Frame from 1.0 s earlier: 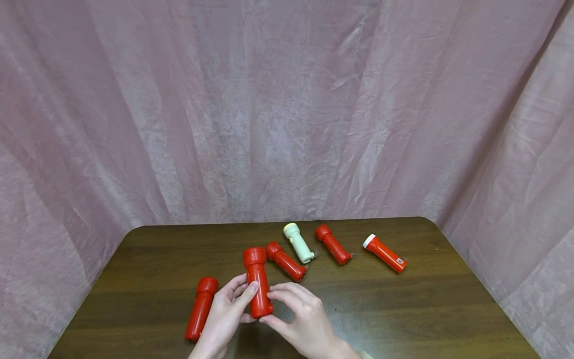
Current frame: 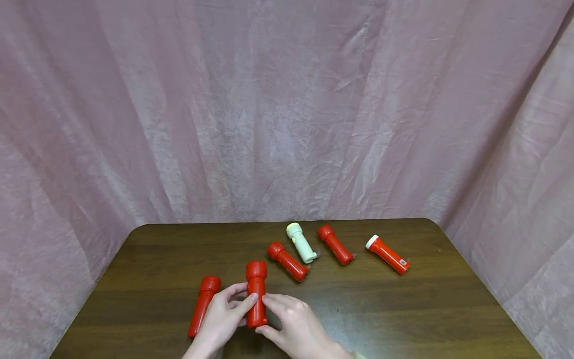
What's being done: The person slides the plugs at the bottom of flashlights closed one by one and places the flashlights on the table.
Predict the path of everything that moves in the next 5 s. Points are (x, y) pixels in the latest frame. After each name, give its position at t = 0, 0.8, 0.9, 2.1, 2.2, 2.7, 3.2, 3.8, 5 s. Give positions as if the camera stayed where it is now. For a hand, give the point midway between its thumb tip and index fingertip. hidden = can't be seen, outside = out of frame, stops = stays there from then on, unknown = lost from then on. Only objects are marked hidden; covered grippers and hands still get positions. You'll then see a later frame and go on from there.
red flashlight: (257, 293) (250, 301) (249, 302) (245, 309) stops
left hand: (252, 287) (246, 296) (245, 298) (242, 305) (242, 305) (240, 303) (239, 302) (239, 302) (247, 283)
right hand: (256, 312) (248, 320) (247, 322) (248, 335) (247, 335) (245, 332) (244, 331) (244, 330) (266, 314)

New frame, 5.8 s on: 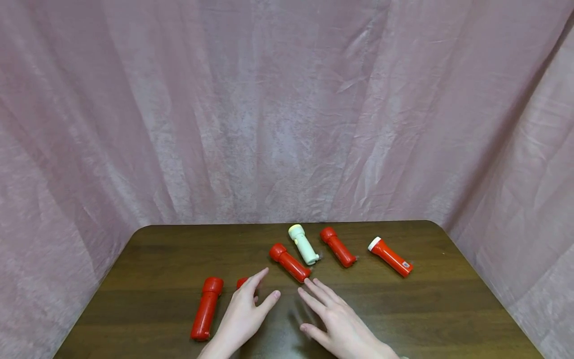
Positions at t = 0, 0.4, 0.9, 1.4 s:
left hand: (274, 279) (280, 271) (291, 266) (295, 270)
right hand: (296, 305) (306, 303) (314, 298) (317, 285)

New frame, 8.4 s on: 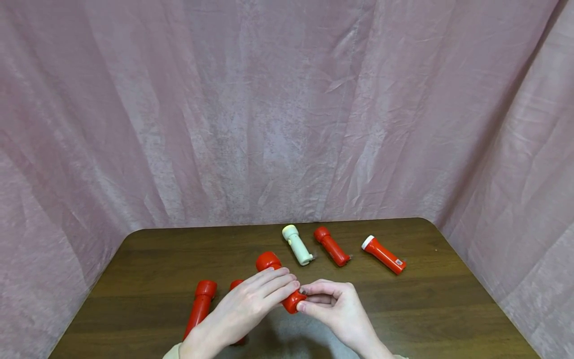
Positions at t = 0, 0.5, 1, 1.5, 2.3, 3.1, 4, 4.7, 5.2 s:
red flashlight: (281, 282) (281, 283) (279, 285) (279, 285) (279, 286) (278, 293) (281, 308) stops
left hand: (288, 290) (288, 292) (289, 293) (285, 294) (283, 293) (284, 304) (288, 324) (285, 324) (283, 321)
right hand: (295, 298) (295, 299) (293, 298) (293, 302) (290, 302) (289, 308) (289, 330) (287, 333) (286, 337)

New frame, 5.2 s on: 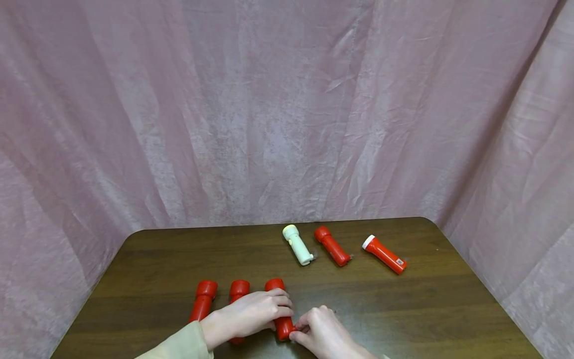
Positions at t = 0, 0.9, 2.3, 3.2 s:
left hand: (284, 321) (278, 321) (273, 321) (279, 293)
right hand: (287, 337) (283, 335) (278, 334) (302, 293)

